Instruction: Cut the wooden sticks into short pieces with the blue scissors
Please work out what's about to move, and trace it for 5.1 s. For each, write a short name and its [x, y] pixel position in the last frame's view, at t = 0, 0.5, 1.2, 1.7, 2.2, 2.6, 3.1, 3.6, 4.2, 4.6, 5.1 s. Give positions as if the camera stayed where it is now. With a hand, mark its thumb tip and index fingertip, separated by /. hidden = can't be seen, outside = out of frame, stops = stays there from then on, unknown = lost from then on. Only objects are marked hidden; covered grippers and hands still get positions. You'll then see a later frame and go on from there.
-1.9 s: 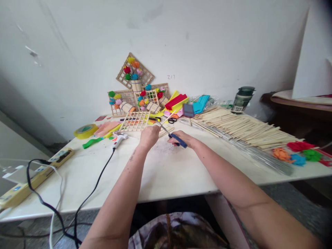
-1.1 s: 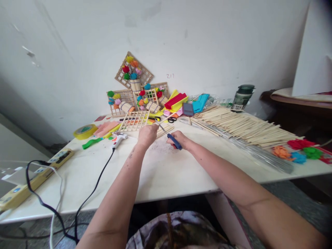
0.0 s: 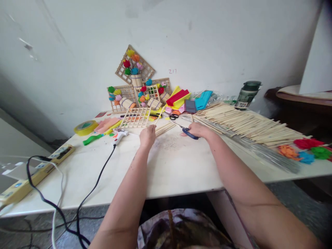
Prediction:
wooden stick: [159, 116] [164, 121] [166, 132] [168, 132] [168, 130] [169, 129] [168, 135] [158, 122] [169, 115] [186, 117] [188, 120]
left hand: [155, 126]/[156, 127] [159, 127]/[158, 128] [165, 132]/[163, 133] [167, 134]/[166, 134] [164, 132]/[164, 132] [165, 134]/[164, 132] [163, 138]/[161, 139] [155, 129]/[155, 134] [169, 126]/[172, 129] [165, 134]/[163, 136] [167, 140]/[165, 140]
right hand: [182, 136]/[190, 135] [190, 134]/[194, 129] [170, 133]/[169, 130] [171, 133]/[170, 132] [173, 130]/[173, 130] [176, 128]/[177, 130] [179, 132]/[180, 134] [181, 124]/[183, 129] [166, 133]/[166, 136] [192, 124]/[191, 126] [198, 126]/[197, 126]

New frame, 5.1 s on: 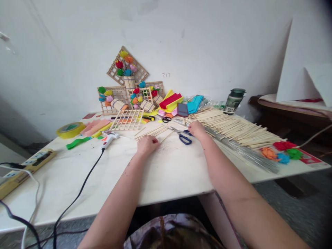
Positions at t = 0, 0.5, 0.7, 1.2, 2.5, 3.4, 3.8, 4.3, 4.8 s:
wooden stick: [164, 139] [164, 139] [164, 139] [160, 142] [170, 130] [168, 122] [161, 124] stops
left hand: [159, 143]/[157, 144] [153, 136]/[150, 138] [144, 132]/[143, 133] [137, 134]/[139, 133] [137, 129]/[139, 127] [163, 140]/[162, 142] stops
right hand: [190, 129]/[189, 130] [185, 125]/[185, 126] [179, 127]/[181, 128] [166, 137]/[163, 139] [164, 130]/[163, 122] [166, 126]/[166, 128] [163, 132]/[162, 134] [161, 134]/[163, 135] [160, 133]/[163, 136]

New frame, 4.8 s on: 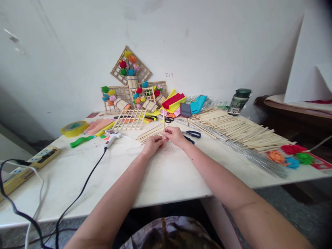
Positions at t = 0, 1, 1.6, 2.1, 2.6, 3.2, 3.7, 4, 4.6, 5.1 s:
blue-handled scissors: [189, 135] [189, 135] [189, 135] [189, 135] [189, 135] [184, 135] [186, 132] [183, 130] [168, 139] [168, 140]
wooden stick: [164, 124] [164, 125] [166, 125] [166, 122] [167, 124] [159, 127] [157, 127] [155, 126] [156, 127] [159, 128]
left hand: [165, 140]/[165, 143] [167, 140]/[166, 144] [167, 141]/[166, 144] [167, 132]/[168, 139] [165, 133]/[166, 138] [160, 132]/[161, 137] [158, 132]/[159, 136] [155, 131]/[156, 135] [153, 133]/[155, 137] [155, 135]/[155, 141]
right hand: [162, 134]/[165, 136] [163, 129]/[164, 133] [163, 130]/[169, 135] [162, 127]/[165, 133] [167, 126]/[166, 131] [190, 140]/[186, 132] [186, 136]/[190, 135] [179, 130]/[180, 133] [165, 139]/[167, 142] [163, 138]/[166, 143]

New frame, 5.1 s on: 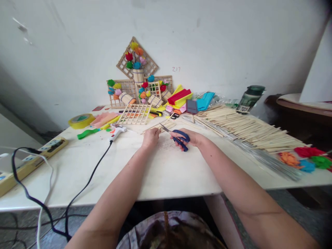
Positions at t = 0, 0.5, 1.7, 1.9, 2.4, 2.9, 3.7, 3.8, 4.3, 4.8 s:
right hand: [170, 133]/[172, 139] [169, 133]/[172, 139] [167, 138]/[174, 141] [168, 140]/[174, 141] [171, 143]/[173, 143] [170, 143]/[170, 142] [168, 141]/[170, 142] stops

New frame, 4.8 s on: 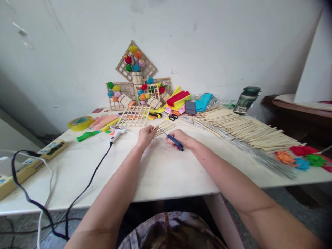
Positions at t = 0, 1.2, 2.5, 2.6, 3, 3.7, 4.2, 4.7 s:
right hand: [166, 143]/[167, 140] [165, 137]/[172, 142] [165, 142]/[173, 144] [166, 143]/[172, 144] [165, 142]/[173, 144] [165, 141]/[174, 141] [165, 141]/[174, 142] [164, 141]/[172, 144]

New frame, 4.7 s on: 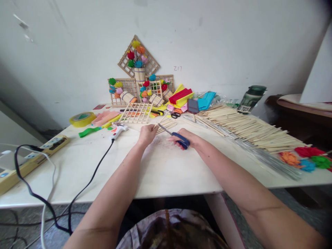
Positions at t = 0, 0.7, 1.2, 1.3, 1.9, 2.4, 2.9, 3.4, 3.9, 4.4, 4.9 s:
left hand: [158, 126]/[155, 134] [157, 126]/[154, 134] [160, 126]/[160, 133] [161, 126]/[161, 132] [161, 127]/[160, 133] [158, 128]/[155, 136] [157, 128]/[155, 135] [157, 127]/[156, 136] [160, 127]/[159, 135] stops

